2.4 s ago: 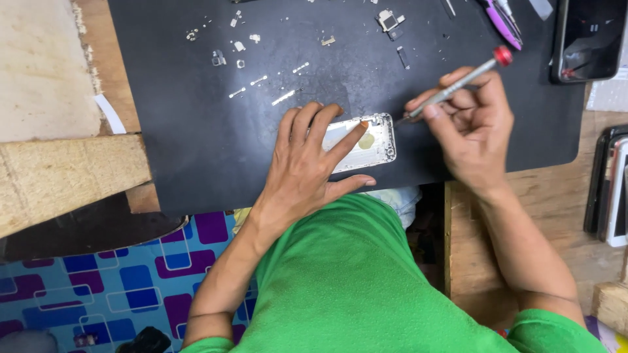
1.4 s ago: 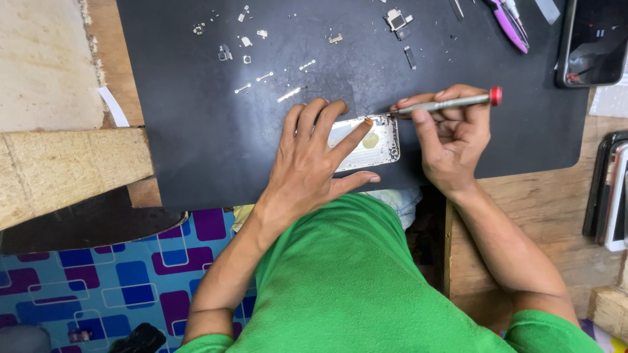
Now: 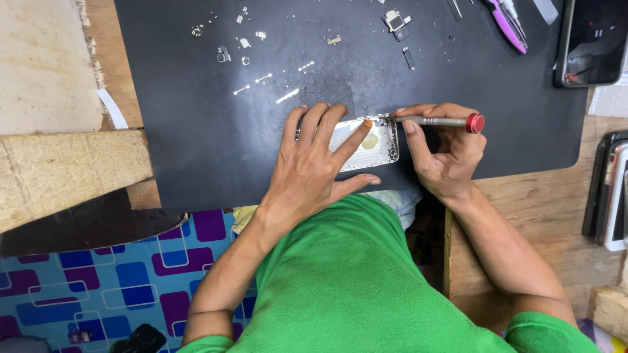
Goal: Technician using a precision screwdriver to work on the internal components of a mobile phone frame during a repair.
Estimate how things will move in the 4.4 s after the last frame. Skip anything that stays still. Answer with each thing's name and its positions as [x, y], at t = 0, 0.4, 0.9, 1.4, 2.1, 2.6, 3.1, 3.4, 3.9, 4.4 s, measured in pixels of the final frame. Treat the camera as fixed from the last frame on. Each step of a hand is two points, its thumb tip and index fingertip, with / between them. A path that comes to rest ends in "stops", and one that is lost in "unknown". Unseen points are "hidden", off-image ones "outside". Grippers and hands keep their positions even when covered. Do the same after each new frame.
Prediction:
silver precision screwdriver with red cap: [438, 122] [437, 123] [447, 124] [446, 122] [541, 68] [511, 61] [478, 88] [478, 88] [478, 88] [470, 155]
tiny thin metal pin: hidden hidden hidden hidden hidden hidden hidden [299, 91] [309, 92] [460, 116]
left hand: [383, 178]/[367, 121] [383, 178]/[367, 120] [382, 179]/[367, 121] [383, 179]/[367, 119] [383, 182]/[369, 124] [316, 145]/[301, 127] [267, 110]/[264, 106] [270, 109]/[272, 109] [281, 117]/[280, 109] [300, 123]/[297, 112]
right hand: [410, 122]/[432, 119] [409, 123]/[431, 120] [418, 123]/[443, 120] [418, 123]/[442, 119] [509, 79]/[520, 59] [513, 69]/[519, 67] [384, 89]/[389, 81] [307, 94]/[307, 89] [315, 92]/[316, 91] [469, 114]/[468, 114]

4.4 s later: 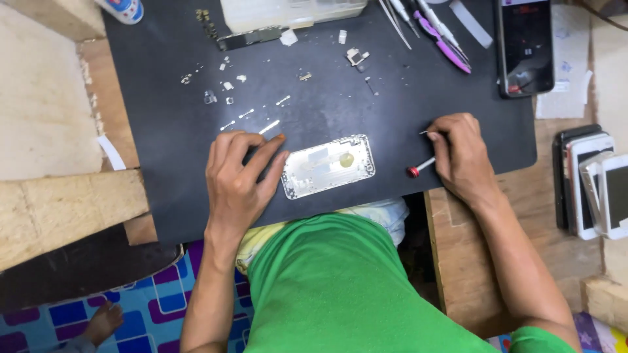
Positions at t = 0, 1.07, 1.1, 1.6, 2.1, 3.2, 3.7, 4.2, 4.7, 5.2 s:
silver precision screwdriver with red cap: [430, 162] [469, 53] [469, 53] [469, 53] [469, 53] [469, 53] [469, 53] [469, 53] [469, 53] [477, 43]
tiny thin metal pin: [424, 132] hidden hidden [372, 132] [361, 144] hidden hidden hidden hidden hidden
left hand: [284, 151]/[280, 141] [285, 151]/[282, 143] [285, 151]/[282, 143] [313, 158]/[304, 147] [355, 141]/[354, 143] [351, 133]/[351, 141] [352, 134]/[350, 144] [351, 132]/[351, 135] [310, 147]/[309, 142] [308, 151]/[306, 146]
right hand: [431, 130]/[430, 130] [488, 6]/[490, 2] [487, 6]/[490, 2] [380, 131]/[382, 133] [365, 142]/[365, 141] [371, 138]/[372, 137] [369, 139]/[370, 138] [369, 137]/[370, 137] [479, 68]/[476, 68] [487, 54]/[486, 50]

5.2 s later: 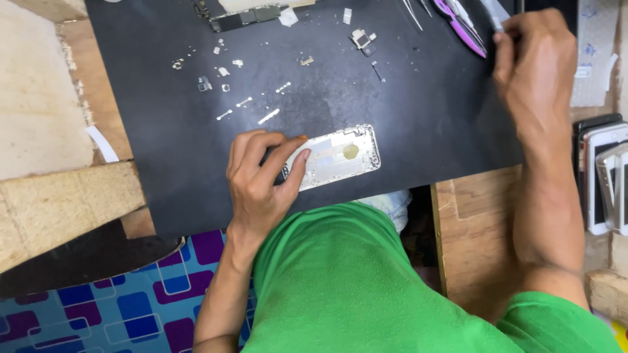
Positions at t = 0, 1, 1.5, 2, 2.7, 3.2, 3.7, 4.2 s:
silver precision screwdriver with red cap: [496, 22] [415, 132] [411, 133] [411, 133] [413, 133] stops
left hand: [305, 145]/[302, 140] [343, 162]/[328, 135] [342, 163]/[329, 138] [361, 162]/[349, 136] [361, 164]/[351, 136] [361, 164]/[350, 139] [361, 164]/[350, 139] [361, 163]/[349, 134]
right hand: [506, 34]/[506, 29] [388, 137]/[403, 132] [385, 138]/[400, 132] [386, 137]/[401, 131] [388, 137]/[403, 131] stops

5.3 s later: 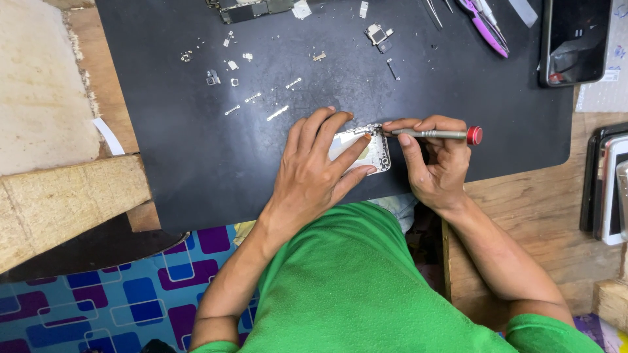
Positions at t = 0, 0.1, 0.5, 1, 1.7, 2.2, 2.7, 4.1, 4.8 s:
silver precision screwdriver with red cap: [434, 133] [434, 134] [435, 135] [433, 135] [441, 141] [447, 143] [415, 157] [395, 135] [395, 137]
left hand: [374, 164]/[366, 138] [374, 164]/[365, 137] [374, 165]/[365, 138] [375, 165]/[365, 139] [361, 151]/[358, 134] [368, 145]/[369, 140] [368, 149]/[361, 150] [358, 133]/[360, 126] [363, 133]/[361, 130]
right hand: [405, 135]/[422, 130] [405, 136]/[423, 131] [406, 136]/[424, 133] [406, 137]/[421, 132] [415, 141]/[431, 138] [418, 146]/[436, 140] [385, 153]/[393, 151] [382, 132]/[382, 131] [382, 136]/[380, 133]

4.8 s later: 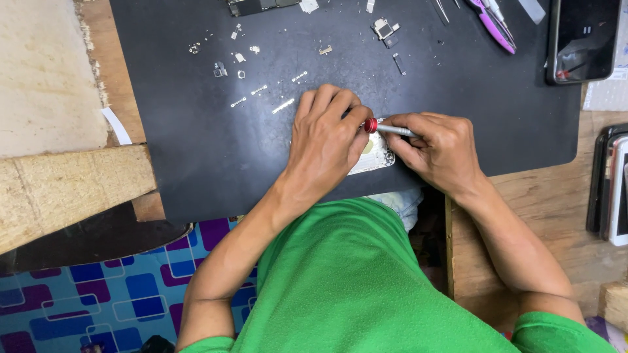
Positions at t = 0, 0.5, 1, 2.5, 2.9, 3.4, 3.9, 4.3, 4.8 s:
silver precision screwdriver with red cap: [400, 130] [428, 104] [441, 112] [430, 118] [428, 120] [429, 119] [430, 119] [434, 119] [439, 114]
right hand: [387, 129]/[385, 126] [427, 111]/[407, 110] [421, 120]/[434, 107] [408, 122]/[423, 113] [405, 123]/[419, 116] [404, 121]/[419, 114] [406, 122]/[420, 115] [409, 120]/[424, 115] [421, 114]/[433, 109]

